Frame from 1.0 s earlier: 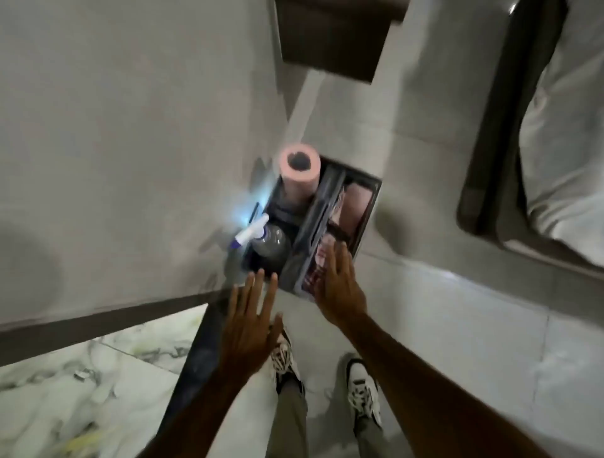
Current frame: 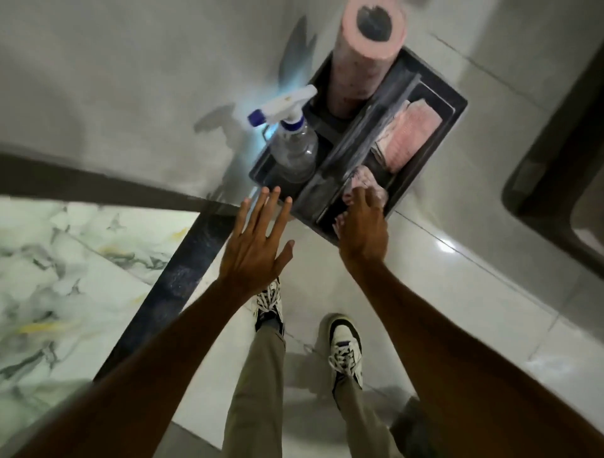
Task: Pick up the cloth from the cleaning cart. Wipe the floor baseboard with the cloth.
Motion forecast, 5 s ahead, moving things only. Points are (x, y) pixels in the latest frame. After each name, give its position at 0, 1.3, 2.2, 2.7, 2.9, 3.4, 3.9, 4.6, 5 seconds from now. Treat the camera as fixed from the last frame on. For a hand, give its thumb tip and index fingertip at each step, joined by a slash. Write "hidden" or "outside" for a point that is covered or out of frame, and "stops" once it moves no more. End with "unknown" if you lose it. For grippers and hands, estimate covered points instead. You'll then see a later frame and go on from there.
crumpled pink patterned cloth: (361, 194) (213, 247) (177, 250) (183, 244) (223, 252) (200, 267) (184, 287) (183, 286) (160, 327)
left hand: (292, 238)/(284, 198) (213, 318)/(198, 306) (212, 315)/(197, 304) (212, 314)/(197, 303) (212, 314)/(197, 303) (214, 318)/(198, 307) (212, 327)/(194, 318) (198, 342)/(181, 337) (188, 358)/(172, 354)
right hand: (338, 221)/(356, 188) (213, 261)/(211, 244) (180, 264)/(175, 249) (186, 257)/(179, 242) (228, 267)/(222, 252) (208, 282)/(200, 268) (197, 300)/(183, 289) (193, 299)/(184, 288) (178, 333)/(162, 330)

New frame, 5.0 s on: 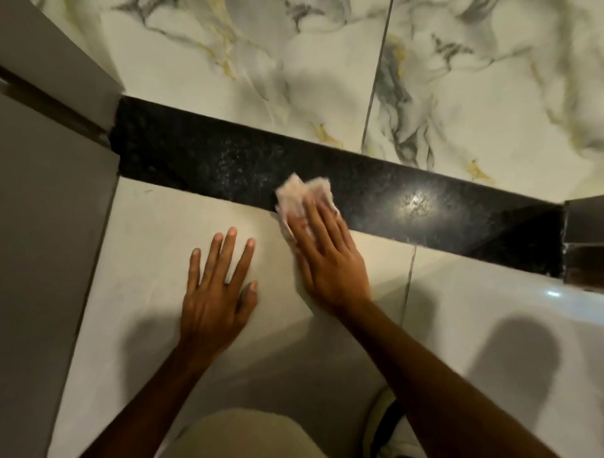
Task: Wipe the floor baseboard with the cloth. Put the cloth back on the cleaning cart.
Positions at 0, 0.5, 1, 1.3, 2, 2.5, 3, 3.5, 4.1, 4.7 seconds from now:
crumpled pink patterned cloth: (305, 202) (232, 168) (210, 165) (230, 122) (193, 159) (328, 194) (439, 210) (480, 245) hidden hidden
left hand: (252, 279)/(244, 240) (210, 268)/(186, 236) (201, 258)/(179, 222) (186, 251)/(163, 217) (180, 253)/(154, 219) (255, 280)/(245, 239) (352, 295)/(360, 253) (367, 305)/(361, 256) unknown
right hand: (302, 243)/(301, 206) (231, 211)/(224, 173) (213, 206)/(203, 168) (214, 154)/(219, 116) (200, 199)/(189, 160) (316, 233)/(320, 194) (414, 241)/(432, 209) (450, 285)/(470, 240) unknown

